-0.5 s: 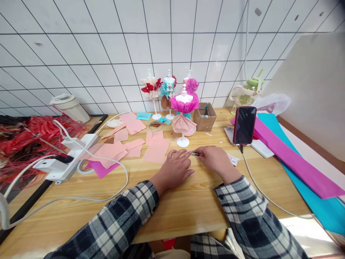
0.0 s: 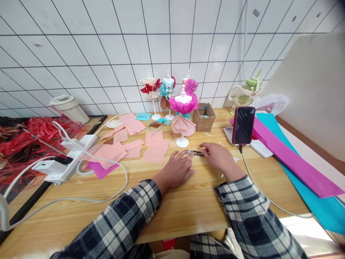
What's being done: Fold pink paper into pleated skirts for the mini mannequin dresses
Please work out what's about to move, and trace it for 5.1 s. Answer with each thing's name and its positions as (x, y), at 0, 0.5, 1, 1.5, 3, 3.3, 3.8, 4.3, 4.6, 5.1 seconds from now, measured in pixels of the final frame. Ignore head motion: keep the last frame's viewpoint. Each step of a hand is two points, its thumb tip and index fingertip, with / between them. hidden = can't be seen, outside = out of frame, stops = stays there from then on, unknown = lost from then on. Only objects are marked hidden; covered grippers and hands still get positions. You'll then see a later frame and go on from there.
pale pink paper piece: (156, 151) (156, 151) (162, 149) (162, 154) (164, 157) (163, 159) (164, 160) (164, 162) stops
left hand: (183, 171)/(180, 168) (163, 161)/(165, 158) (151, 163)/(153, 163) (153, 164)/(153, 166) stops
right hand: (192, 150)/(189, 146) (193, 149)/(189, 148) (155, 162)/(156, 162) (160, 164)/(160, 166) (161, 164)/(161, 166) stops

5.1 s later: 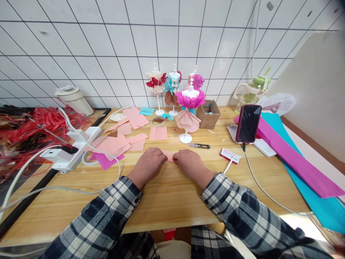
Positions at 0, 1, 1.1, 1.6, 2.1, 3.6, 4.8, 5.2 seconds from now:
left hand: (156, 159)/(156, 160) (156, 158)/(158, 159) (156, 159)/(158, 159) (158, 158)/(159, 146) (158, 157)/(160, 158) (154, 156)/(157, 158) (158, 155)/(161, 156) (159, 157)/(160, 158)
right hand: (166, 157)/(166, 159) (168, 157)/(167, 157) (168, 157)/(167, 156) (168, 155)/(169, 156) (164, 157)/(165, 159) (192, 147)/(191, 148) (161, 157)/(161, 157) (161, 158)/(162, 159)

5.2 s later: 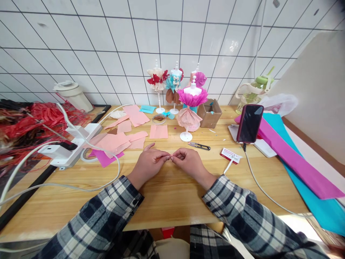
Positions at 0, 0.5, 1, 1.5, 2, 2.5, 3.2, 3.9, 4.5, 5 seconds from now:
pale pink paper piece: (171, 157) (169, 154) (172, 161) (168, 159) (170, 157) (168, 160) (166, 162) (163, 168) (169, 166) (167, 165)
left hand: (159, 155)/(160, 156) (155, 150)/(156, 150) (158, 158)/(161, 160) (155, 157)/(155, 158) (157, 155)/(158, 155) (156, 158)/(157, 160) (159, 160)/(159, 163) (147, 145)/(155, 149) (159, 156)/(159, 158) (155, 150)/(156, 153)
right hand: (161, 156)/(162, 158) (163, 151)/(157, 153) (162, 160)/(164, 161) (160, 159)/(158, 159) (162, 155)/(162, 156) (161, 159)/(160, 161) (161, 156)/(159, 159) (162, 155)/(163, 155) (162, 152)/(163, 143) (161, 153)/(161, 153)

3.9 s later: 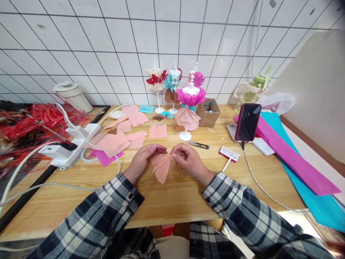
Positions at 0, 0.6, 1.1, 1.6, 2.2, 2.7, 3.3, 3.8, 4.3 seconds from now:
pale pink paper piece: (162, 166) (168, 165) (166, 164) (159, 148) (154, 144) (153, 148) stops
red and white card: (229, 154) (229, 154) (229, 154) (229, 154) (229, 154) (229, 154) (228, 153) (227, 152) (220, 156)
long white tape strip: (226, 165) (226, 165) (226, 165) (226, 165) (226, 165) (226, 165) (229, 168) (228, 165) (207, 157)
left hand: (147, 144)/(155, 148) (158, 155)/(158, 157) (155, 149)/(155, 152) (150, 145)/(149, 144) (161, 159)/(163, 157) (175, 168)/(177, 168) (179, 163)/(179, 165) (195, 167)/(194, 165) (187, 162)/(187, 162)
right hand: (162, 154)/(162, 153) (161, 151)/(162, 142) (160, 152)/(160, 151) (166, 149)/(164, 142) (246, 157)/(242, 150) (232, 155)/(227, 153) (222, 164)/(216, 161) (214, 164)/(212, 146) (220, 163)/(220, 142)

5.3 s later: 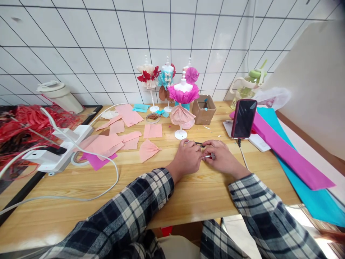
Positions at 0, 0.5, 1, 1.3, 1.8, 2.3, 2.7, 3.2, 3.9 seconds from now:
left hand: (193, 156)/(192, 156) (189, 158)/(192, 158) (180, 146)/(183, 144) (151, 146)/(163, 143) (140, 141)/(157, 139) (141, 143)/(158, 140) (141, 143)/(157, 141) (155, 152)/(159, 144) (153, 151)/(157, 150)
right hand: (194, 156)/(194, 156) (194, 157)/(193, 161) (196, 155)/(191, 152) (189, 153)/(188, 139) (164, 145)/(158, 142) (164, 146)/(159, 143) (163, 145)/(158, 142) (165, 140)/(164, 140) (156, 148)/(154, 148)

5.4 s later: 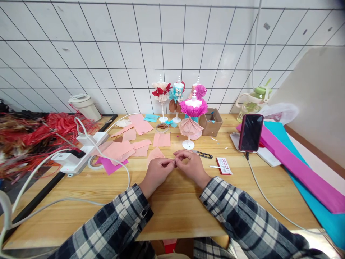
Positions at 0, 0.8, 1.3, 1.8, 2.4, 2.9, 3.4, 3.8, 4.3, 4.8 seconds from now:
left hand: (164, 160)/(168, 163) (165, 159)/(168, 160) (162, 159)/(166, 162) (165, 159)/(168, 161) (166, 161)/(170, 162) (161, 154)/(164, 153) (164, 157)/(167, 158) (165, 159)/(169, 159) (165, 161)/(168, 164) (156, 162)/(156, 155)
right hand: (166, 158)/(165, 159) (165, 159)/(166, 160) (172, 150)/(175, 151) (208, 125)/(209, 121) (210, 111)/(210, 107) (168, 154)/(165, 149) (166, 156)/(166, 151) (167, 157)/(165, 157) (169, 159)/(166, 159) (172, 151)/(169, 151)

